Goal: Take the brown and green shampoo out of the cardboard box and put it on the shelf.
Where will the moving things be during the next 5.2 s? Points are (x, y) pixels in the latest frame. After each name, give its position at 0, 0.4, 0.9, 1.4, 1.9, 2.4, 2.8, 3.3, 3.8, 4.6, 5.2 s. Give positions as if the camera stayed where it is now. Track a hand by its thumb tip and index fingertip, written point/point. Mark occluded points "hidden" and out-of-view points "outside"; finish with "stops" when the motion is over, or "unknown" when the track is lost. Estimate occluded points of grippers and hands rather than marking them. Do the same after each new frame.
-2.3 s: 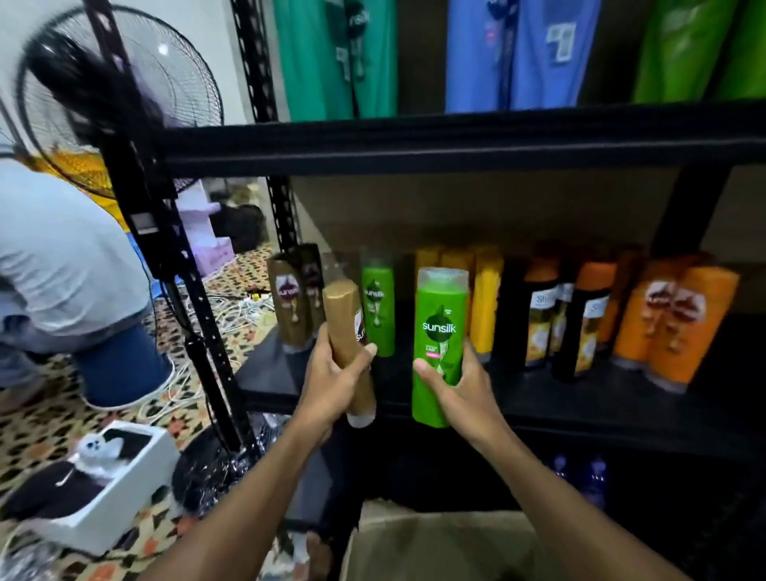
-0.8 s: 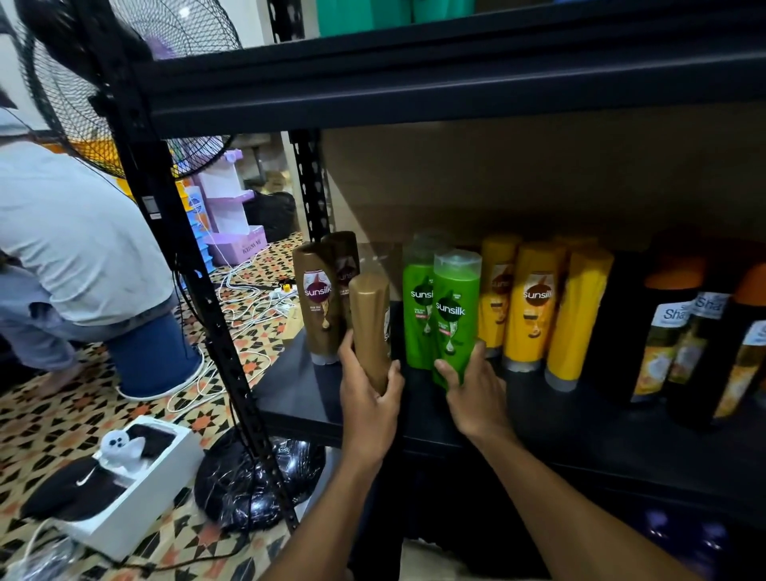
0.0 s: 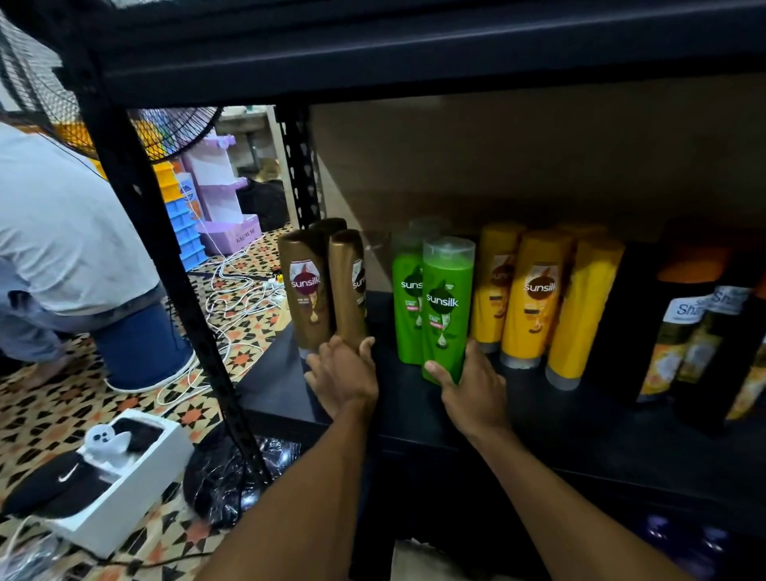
brown Sunsilk bottle: hidden hidden hidden hidden outside outside outside outside outside (434, 545) (314, 341)
green Sunsilk bottle: hidden hidden hidden hidden outside outside outside outside outside outside (441, 345)
left hand: (366, 335)/(343, 348) (368, 340)/(344, 336) (365, 340)/(337, 333) (367, 344)/(331, 334) (481, 574)/(446, 526) outside outside outside outside outside/(420, 521) (356, 361)/(313, 322)
right hand: (429, 363)/(458, 344) (426, 360)/(456, 342) (425, 361)/(455, 346) (427, 376)/(464, 341) outside/(593, 566) outside outside outside outside outside/(583, 558) (419, 364)/(465, 340)

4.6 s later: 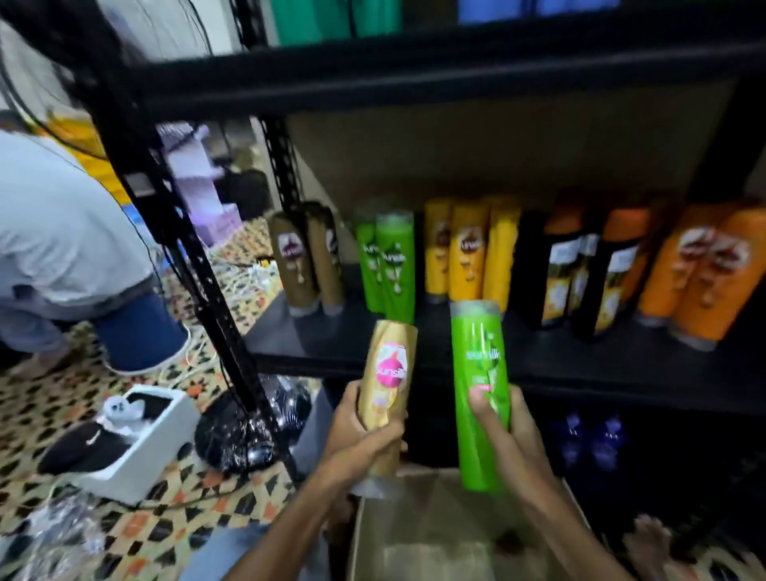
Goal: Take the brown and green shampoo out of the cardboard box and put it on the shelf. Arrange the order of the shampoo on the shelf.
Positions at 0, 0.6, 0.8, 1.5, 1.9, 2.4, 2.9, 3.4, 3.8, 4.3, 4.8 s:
brown Sunsilk bottle: (385, 395) (301, 282) (309, 282) (294, 268) (295, 266) (296, 264) (298, 263) (298, 262) (297, 264) (307, 266) (307, 266)
green Sunsilk bottle: (481, 395) (392, 281) (384, 276) (373, 271) (372, 265) (373, 265) (371, 263) (370, 262) (369, 263) (374, 268) (374, 268)
left hand: (405, 430)/(381, 397) (332, 297)/(299, 272) (333, 302)/(304, 279) (318, 294)/(282, 286) (321, 296)/(287, 290) (320, 295)/(288, 293) (320, 292)/(292, 298) (321, 295)/(290, 294) (323, 297)/(288, 293) (381, 334)/(351, 305) (655, 344)/(632, 299)
right hand: (475, 398)/(476, 394) (378, 298)/(412, 280) (374, 295)/(404, 280) (358, 307)/(386, 295) (360, 305)/(390, 297) (364, 311)/(389, 299) (364, 310)/(391, 293) (368, 310)/(393, 297) (367, 317)/(393, 301) (474, 338)/(476, 310) (734, 335)/(760, 310)

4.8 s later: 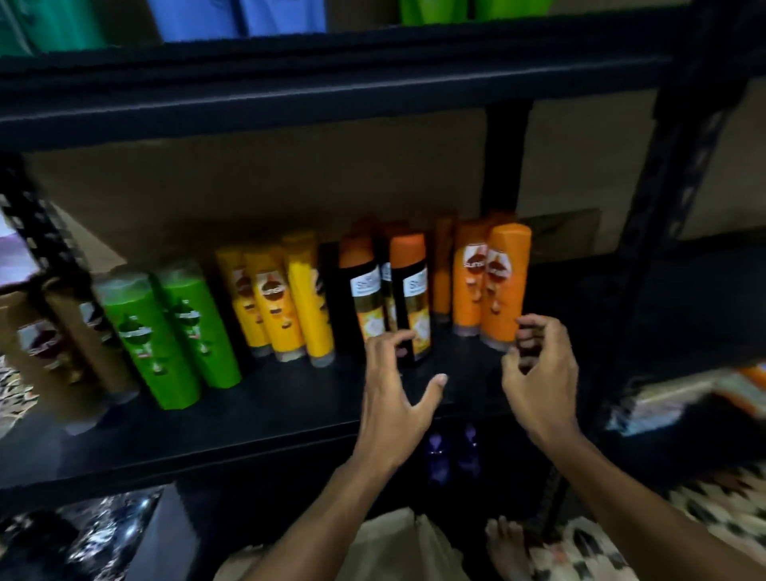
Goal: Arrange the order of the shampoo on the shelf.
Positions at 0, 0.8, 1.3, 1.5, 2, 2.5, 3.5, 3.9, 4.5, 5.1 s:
orange Sunsilk bottle: (470, 278) (470, 274) (466, 301) (416, 326) (293, 338) stops
orange Sunsilk bottle: (505, 285) (511, 281) (534, 306) (491, 323) (359, 328) stops
orange Sunsilk bottle: (443, 266) (443, 266) (443, 266) (443, 266) (443, 266) (443, 266) (444, 261) (454, 266) (454, 265) (462, 266)
orange Sunsilk bottle: (500, 218) (500, 218) (500, 218) (500, 218) (500, 218) (500, 218) (503, 259) stops
left hand: (443, 376)/(415, 334) (482, 320)/(448, 295) (482, 356)/(453, 337) (436, 384)/(403, 346) (314, 393)/(284, 356) (345, 392)/(315, 359) (461, 300)/(425, 286) (468, 306)/(437, 288) (472, 299)/(435, 281) (475, 300)/(446, 283)
right hand: (510, 348)/(520, 322) (494, 327)/(521, 308) (523, 358)/(540, 333) (487, 375)/(494, 352) (365, 383)/(373, 349) (460, 382)/(452, 351) (485, 303)/(509, 279) (484, 301)/(515, 279) (482, 303)/(513, 281) (489, 305)/(514, 282)

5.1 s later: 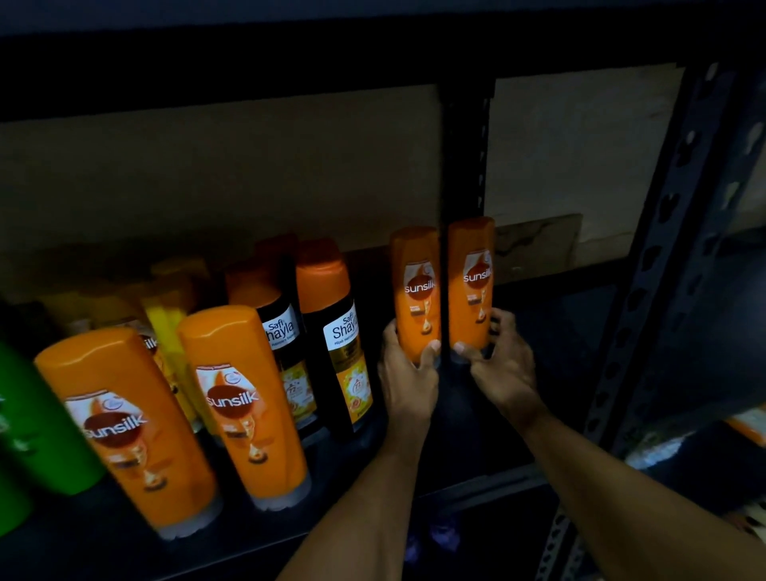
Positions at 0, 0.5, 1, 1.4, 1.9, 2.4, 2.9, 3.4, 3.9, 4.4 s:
orange Sunsilk bottle: (129, 432) (129, 432) (129, 432) (129, 432) (129, 432) (129, 432) (132, 436) (178, 416) (331, 394) (424, 339)
orange Sunsilk bottle: (245, 407) (245, 407) (245, 407) (245, 407) (245, 407) (245, 407) (246, 411) (279, 391) (470, 352) (499, 310)
left hand: (436, 339)/(399, 315) (437, 339)/(398, 314) (440, 338)/(399, 313) (440, 338)/(403, 316) (445, 344)/(402, 317) (444, 451)/(416, 381) (149, 526)/(60, 461) (183, 521)/(149, 452) (346, 484)/(315, 419) (440, 411)/(415, 377)
right hand: (454, 343)/(485, 310) (453, 343)/(483, 310) (453, 343)/(482, 308) (453, 341)/(483, 306) (453, 344)/(491, 302) (485, 422)/(511, 362) (204, 522)/(286, 434) (226, 482)/(306, 417) (424, 428)/(489, 382) (466, 367)/(513, 339)

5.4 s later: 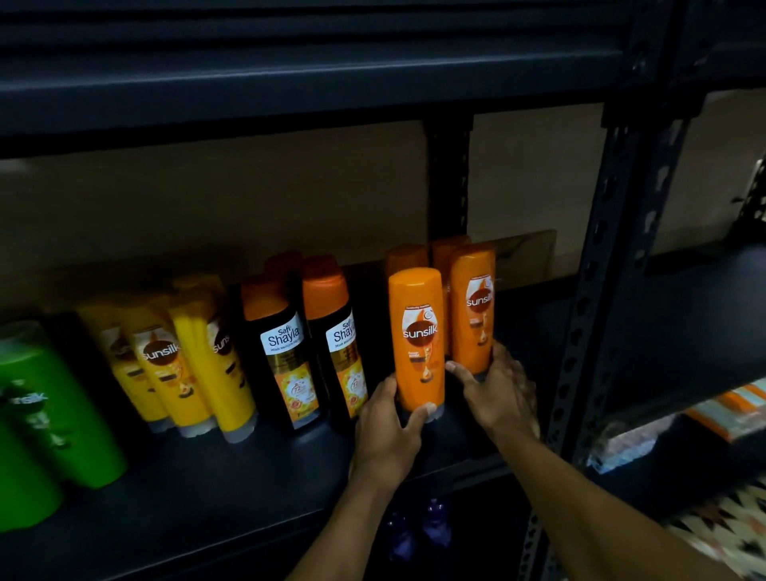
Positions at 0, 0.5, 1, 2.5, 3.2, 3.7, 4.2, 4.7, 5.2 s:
orange Sunsilk bottle: (418, 343) (418, 341) (418, 340) (427, 324) stops
left hand: (434, 401)/(411, 372) (435, 400)/(411, 370) (435, 401)/(411, 370) (439, 378)/(409, 358) (437, 377)/(407, 357) (436, 377)/(407, 357) (437, 396)/(403, 360) (305, 436)/(268, 397) (318, 407)/(284, 380)
right hand: (448, 359)/(486, 338) (450, 368)/(490, 340) (450, 366)/(488, 337) (453, 360)/(490, 336) (454, 360)/(490, 338) (454, 360)/(492, 339) (463, 378)/(511, 338) (370, 445)/(392, 381) (330, 412)/(366, 364)

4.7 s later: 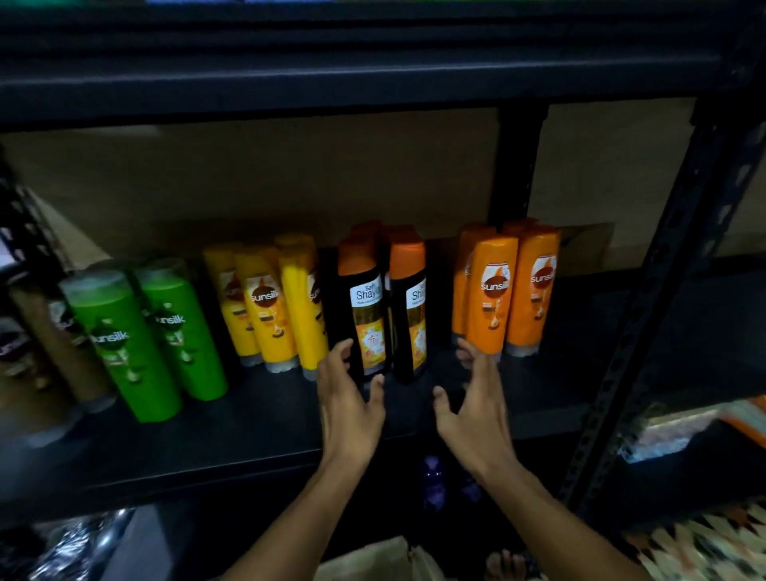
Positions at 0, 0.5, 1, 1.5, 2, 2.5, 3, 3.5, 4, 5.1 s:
black Shayla bottle with orange cap: (364, 307) (369, 307) (271, 353) (202, 359) (175, 364) stops
black Shayla bottle with orange cap: (409, 310) (415, 307) (336, 341) (247, 346) stops
black Shayla bottle with orange cap: (369, 230) (369, 230) (369, 230) (369, 230) (369, 230) (369, 230) (371, 283) (365, 295) (365, 293) (371, 289)
black Shayla bottle with orange cap: (401, 235) (401, 235) (401, 235) (401, 235) (401, 235) (401, 235) (408, 287) (414, 283) stops
left hand: (379, 378)/(350, 343) (385, 359)/(357, 334) (284, 416)/(265, 387) (213, 424)/(194, 398) (209, 444)/(191, 405) (352, 326)/(345, 310) (381, 325)/(360, 308) (379, 337)/(352, 316) (382, 331)/(356, 316) (383, 326)/(357, 307)
right hand: (435, 391)/(459, 339) (398, 362)/(430, 327) (313, 410)/(357, 371) (226, 419)/(272, 378) (348, 394)/(377, 351) (373, 345)/(419, 311) (391, 340)/(428, 317) (397, 332)/(433, 313) stops

